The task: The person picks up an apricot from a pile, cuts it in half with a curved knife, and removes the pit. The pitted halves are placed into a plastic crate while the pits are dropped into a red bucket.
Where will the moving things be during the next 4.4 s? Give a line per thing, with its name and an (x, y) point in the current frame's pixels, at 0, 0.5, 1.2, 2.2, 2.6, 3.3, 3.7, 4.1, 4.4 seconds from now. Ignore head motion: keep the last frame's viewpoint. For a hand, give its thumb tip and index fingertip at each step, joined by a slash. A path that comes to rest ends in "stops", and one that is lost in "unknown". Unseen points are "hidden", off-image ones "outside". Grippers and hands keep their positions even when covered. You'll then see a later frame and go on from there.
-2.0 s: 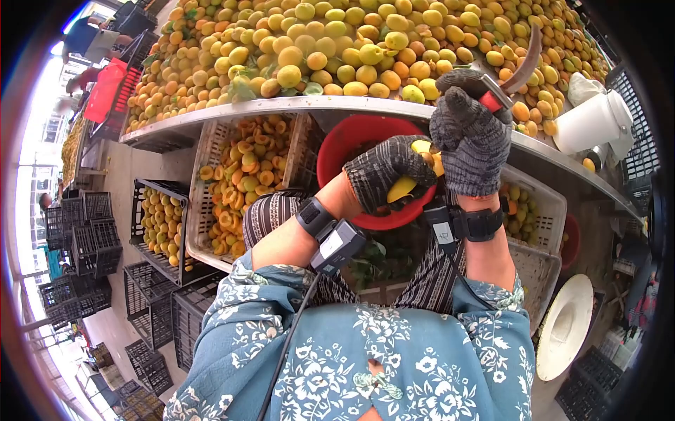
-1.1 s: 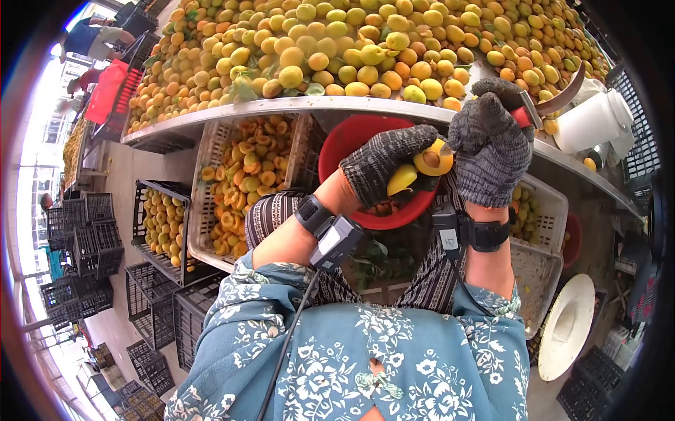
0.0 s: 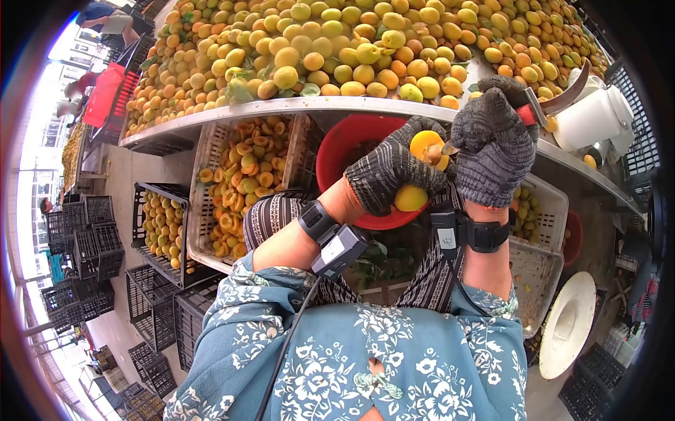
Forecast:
curved knife with red handle: (537, 109) (521, 96) (533, 113) (497, 104) (428, 123) (448, 156) (432, 174) (428, 168) (425, 176)
halved yellow-orange apricot: (424, 160) (425, 161) (429, 175) (411, 147) (410, 161) (303, 129) (172, 220) hidden hidden
left hand: (444, 185)/(450, 140) (442, 188)/(452, 144) (446, 143)/(450, 146) (407, 106)/(426, 129) (410, 111)/(423, 117) (254, 101)/(317, 96) (146, 203)/(172, 200) (140, 224)/(148, 215) (199, 98)/(211, 98)
right hand: (493, 93)/(493, 82) (481, 84)/(478, 82) (505, 95)/(495, 97) (460, 107)/(460, 100) (416, 138)/(428, 113) (416, 175)/(422, 165) (407, 198)/(411, 181) (409, 189)/(413, 170) (405, 192)/(409, 177)

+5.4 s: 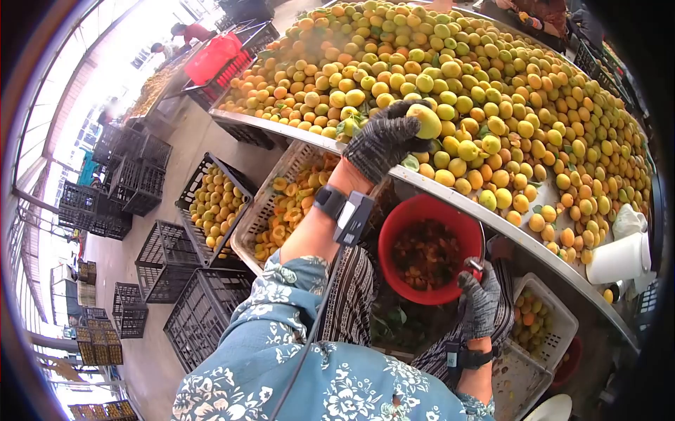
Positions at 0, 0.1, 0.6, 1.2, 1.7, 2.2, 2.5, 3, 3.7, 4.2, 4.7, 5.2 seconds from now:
curved knife with red handle: (477, 266) (485, 258) (471, 260) (468, 246) (467, 238) (467, 239) (464, 235) (469, 238) (468, 237) (463, 240) (459, 240) (462, 249)
yellow-green apricot: (423, 122) (437, 149) (460, 216) (457, 215) (462, 217) (461, 219) (461, 215) (463, 217) (465, 220) (460, 217) (460, 224) (466, 235)
left hand: (417, 121)/(428, 109) (424, 145)/(440, 133) (461, 217)/(473, 201) (468, 226)/(473, 218) (458, 205)/(470, 209) (460, 201)/(468, 204) (453, 195)/(468, 202) (467, 211)/(471, 205) (467, 220)/(473, 216) (458, 201)/(468, 205) (463, 201)/(466, 211) (468, 217)/(477, 236)
right hand: (463, 274)/(470, 263) (482, 265)/(479, 258) (468, 266)/(467, 258) (465, 248)/(463, 240) (461, 245)/(461, 233) (456, 242)/(458, 230) (459, 237)/(460, 224) (460, 245)/(459, 238) (460, 243)/(461, 235) (454, 244)/(456, 235) (451, 243)/(461, 236) (454, 249)/(454, 242)

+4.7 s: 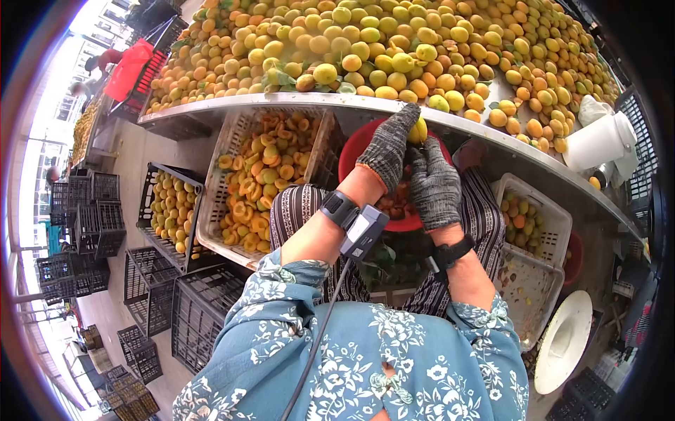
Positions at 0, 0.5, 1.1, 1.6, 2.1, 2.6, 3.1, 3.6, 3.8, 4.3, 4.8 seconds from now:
curved knife with red handle: (420, 147) (426, 153) (438, 145) (435, 146) (425, 146) (426, 151) (478, 142) (466, 129) (478, 137) (487, 144) (484, 143)
yellow-green apricot: (416, 129) (426, 137) (428, 126) (428, 129) (422, 133) (425, 137) (425, 136) (439, 147) (440, 151) (450, 162) (455, 146)
left hand: (410, 105)/(418, 115) (421, 117)/(438, 135) (420, 112)/(428, 114) (417, 111)/(430, 118) (419, 115)/(427, 121) (420, 122)/(433, 134) (417, 114)/(438, 141) (439, 129)/(450, 142) (436, 129)/(450, 144) (445, 140)/(453, 152) (448, 157)/(453, 163)
right hand: (413, 152)/(421, 144) (418, 156)/(415, 150) (429, 159)/(427, 150) (427, 156)/(428, 148) (418, 154)/(423, 148) (419, 160)/(417, 148) (453, 158)/(460, 143) (440, 146)/(440, 131) (449, 141)/(449, 130) (457, 143)/(457, 134) (455, 143)/(455, 137)

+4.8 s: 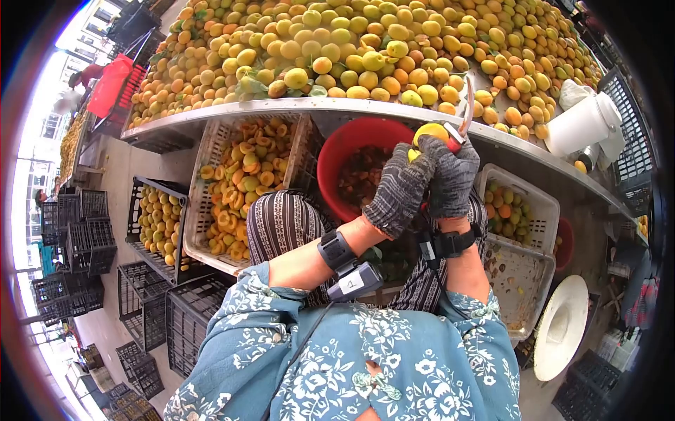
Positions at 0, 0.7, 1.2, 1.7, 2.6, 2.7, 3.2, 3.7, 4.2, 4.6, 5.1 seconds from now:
curved knife with red handle: (457, 135) (448, 159) (469, 146) (422, 167) (428, 204) (430, 193) (537, 209) (539, 176) (535, 172) (532, 177) (503, 161)
yellow-green apricot: (427, 140) (408, 141) (396, 144) (392, 157) (409, 240) (401, 234) (414, 219) (424, 214) (430, 220) (434, 214) (425, 206)
left hand: (420, 151)/(427, 158) (392, 123)/(404, 112) (393, 130)/(406, 127) (397, 160)/(407, 143) (421, 251)/(428, 230) (417, 252)/(426, 223) (425, 244)/(434, 198) (435, 246)/(440, 190) (437, 244)/(447, 195) (444, 240)/(451, 198) (443, 223)/(435, 192)
right hand: (426, 137)/(426, 130) (412, 163)/(420, 143) (431, 151)/(435, 137) (420, 175)/(420, 156) (424, 204)/(424, 195) (430, 204)/(432, 195) (495, 208)/(483, 201) (511, 164)/(494, 151) (497, 161)/(490, 148) (490, 169)/(488, 154) (460, 155)/(460, 146)

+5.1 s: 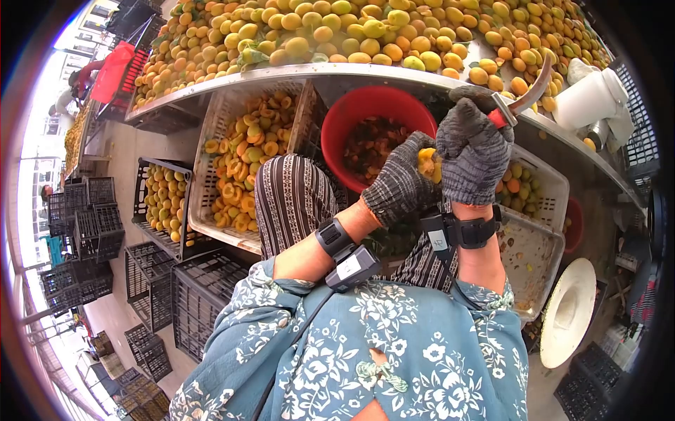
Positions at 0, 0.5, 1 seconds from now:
yellow-green apricot: (429, 165) (425, 162) (425, 181)
left hand: (448, 183)/(439, 151) (436, 173)/(432, 143) (429, 156)/(440, 159)
right hand: (460, 104)/(460, 96) (475, 97)/(459, 98) (480, 104)/(468, 104)

